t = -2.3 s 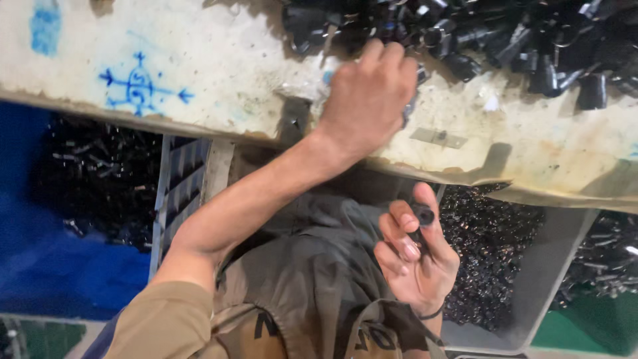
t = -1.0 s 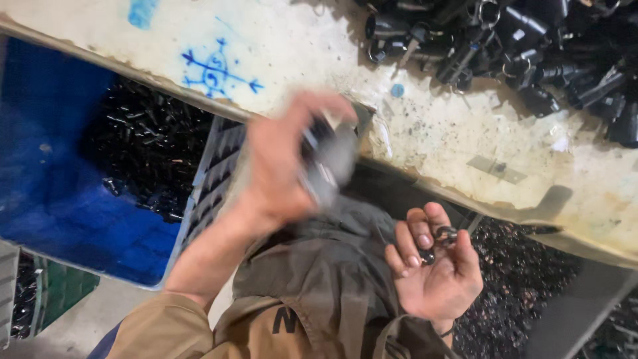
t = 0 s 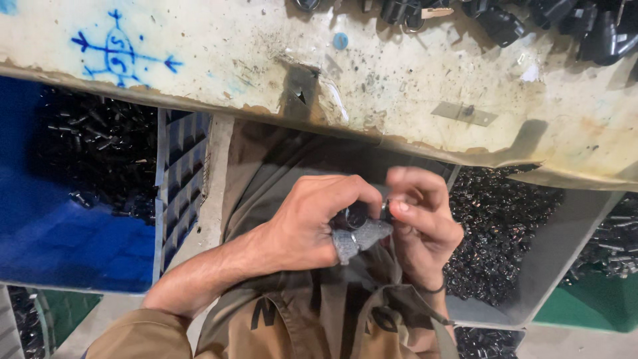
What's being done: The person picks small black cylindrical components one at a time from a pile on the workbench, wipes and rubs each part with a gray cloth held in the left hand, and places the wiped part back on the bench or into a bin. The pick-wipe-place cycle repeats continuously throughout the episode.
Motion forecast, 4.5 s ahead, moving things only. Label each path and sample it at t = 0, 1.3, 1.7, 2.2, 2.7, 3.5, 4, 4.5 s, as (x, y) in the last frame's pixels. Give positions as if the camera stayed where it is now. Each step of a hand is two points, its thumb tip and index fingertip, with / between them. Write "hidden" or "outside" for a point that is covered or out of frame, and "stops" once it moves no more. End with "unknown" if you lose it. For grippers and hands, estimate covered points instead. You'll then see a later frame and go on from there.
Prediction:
small black round switch caps: (388, 211) hidden hidden (418, 227) (379, 194) (375, 187) (391, 200) (403, 212)
left hand: (382, 238)/(373, 210) (315, 312)/(399, 215) (139, 188)/(118, 91) (125, 201)/(117, 126) (116, 213)/(111, 152) (178, 168)/(180, 124) (335, 35)/outside (357, 104)/(329, 77)
right hand: (398, 222)/(400, 203) (368, 273)/(369, 258) (425, 190)/(415, 184) (420, 186)/(406, 181) (396, 184)/(367, 181) (405, 184)/(364, 178) (417, 201)/(403, 187) (424, 221)/(426, 207)

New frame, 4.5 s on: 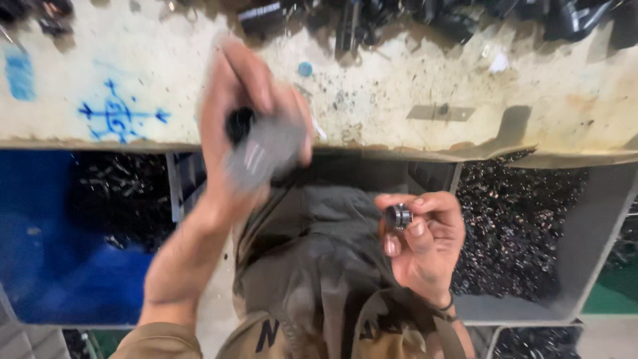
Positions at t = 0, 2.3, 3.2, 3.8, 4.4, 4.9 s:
black cylindrical lock housing: hidden (250, 43) (349, 168) (367, 214) (276, 159) (305, 191)
handful of small black switch caps: hidden hidden hidden (434, 259) (411, 197) (387, 201)
left hand: (320, 125)/(289, 106) (243, 43)/outside (383, 181)/(376, 165) (378, 242)/(377, 168) (288, 145)/(270, 117) (333, 194)/(314, 161)
right hand: (419, 223)/(421, 209) (537, 194)/(522, 185) (444, 143)/(431, 144) (403, 218)/(410, 211) (444, 183)/(403, 162) (404, 185)/(379, 167)

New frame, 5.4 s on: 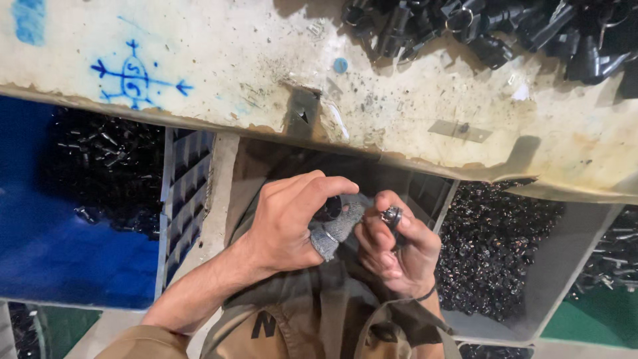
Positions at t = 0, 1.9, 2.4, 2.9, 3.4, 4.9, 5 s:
black cylindrical lock housing: hidden hidden hidden (256, 34) (374, 246) hidden hidden
handful of small black switch caps: (392, 218) (410, 213) (407, 200) (422, 214) hidden (414, 208) (404, 212)
left hand: (348, 216)/(351, 184) (255, 19)/(254, 1) unknown
right hand: (404, 215)/(382, 202) (431, 203)/(410, 201) (427, 201)/(423, 190) (445, 224)/(438, 208) (386, 242)/(394, 229) (443, 205)/(417, 187) (430, 213)/(413, 206)

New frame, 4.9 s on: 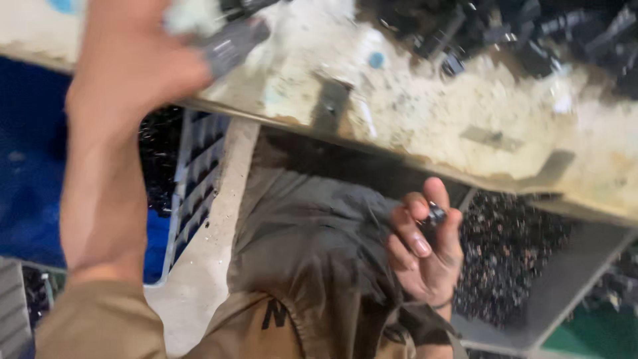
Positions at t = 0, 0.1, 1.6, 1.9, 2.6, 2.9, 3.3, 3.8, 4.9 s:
black cylindrical lock housing: hidden hidden hidden hidden (394, 231) (395, 259) hidden hidden hidden
handful of small black switch caps: (434, 213) (423, 216) (431, 212) (444, 215) (433, 254) (444, 246) (457, 235) (473, 223) hidden
left hand: (218, 61)/(208, 4) (240, 106)/(227, 46) unknown
right hand: (464, 213)/(439, 193) (450, 220)/(432, 211) (458, 216)/(426, 206) (456, 216)/(455, 205) (448, 270)/(463, 260) (402, 271)/(411, 251) (430, 226)/(426, 205) (493, 232)/(475, 203) (395, 287)/(395, 268)

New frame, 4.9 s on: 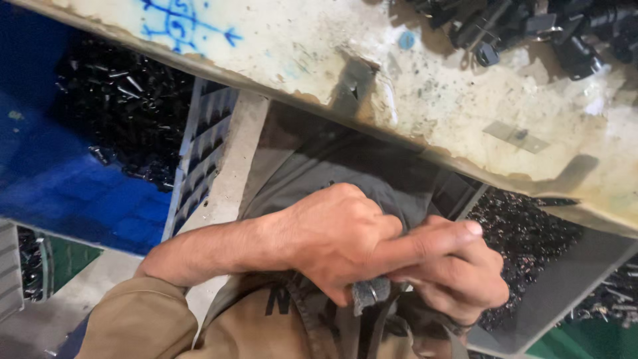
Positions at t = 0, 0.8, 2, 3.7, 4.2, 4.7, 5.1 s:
handful of small black switch caps: hidden hidden hidden (444, 216) (461, 220) (441, 246) hidden
left hand: (350, 300)/(464, 218) (351, 298)/(445, 184) unknown
right hand: (402, 280)/(405, 261) (403, 250)/(413, 237) (475, 227)/(471, 201) (465, 219)/(430, 206) (466, 242)/(467, 207) (447, 253)/(461, 228) (399, 274)/(404, 244)

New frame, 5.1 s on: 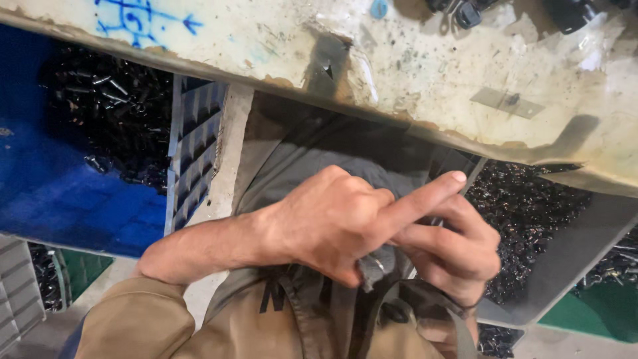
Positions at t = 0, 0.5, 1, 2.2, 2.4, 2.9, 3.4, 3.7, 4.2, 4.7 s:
black cylindrical lock housing: hidden hidden hidden (425, 159) (406, 208) (409, 236) hidden hidden hidden hidden
black cylindrical lock housing: hidden hidden hidden hidden hidden hidden hidden hidden outside (393, 221)
small black round switch caps: hidden hidden hidden (542, 213) (463, 204) (422, 228) (433, 205) (439, 192) (444, 199) (405, 215)
left hand: (376, 264)/(443, 170) (296, 112)/(280, 11) (443, 15)/outside (447, 207)/(452, 164) (425, 234)/(437, 186) (400, 268)/(465, 185) (359, 238)/(418, 171) (213, 129)/(179, 46) (358, 71)/(330, 36) (400, 252)/(432, 171)
right hand: (394, 257)/(396, 227) (491, 175)/(494, 172) (463, 196)/(465, 179) (560, 220)/(556, 220) (499, 200)/(479, 186) (406, 246)/(430, 233) (398, 244)/(404, 221) (464, 182)/(451, 172) (478, 208)/(462, 196) (399, 232)/(422, 217)

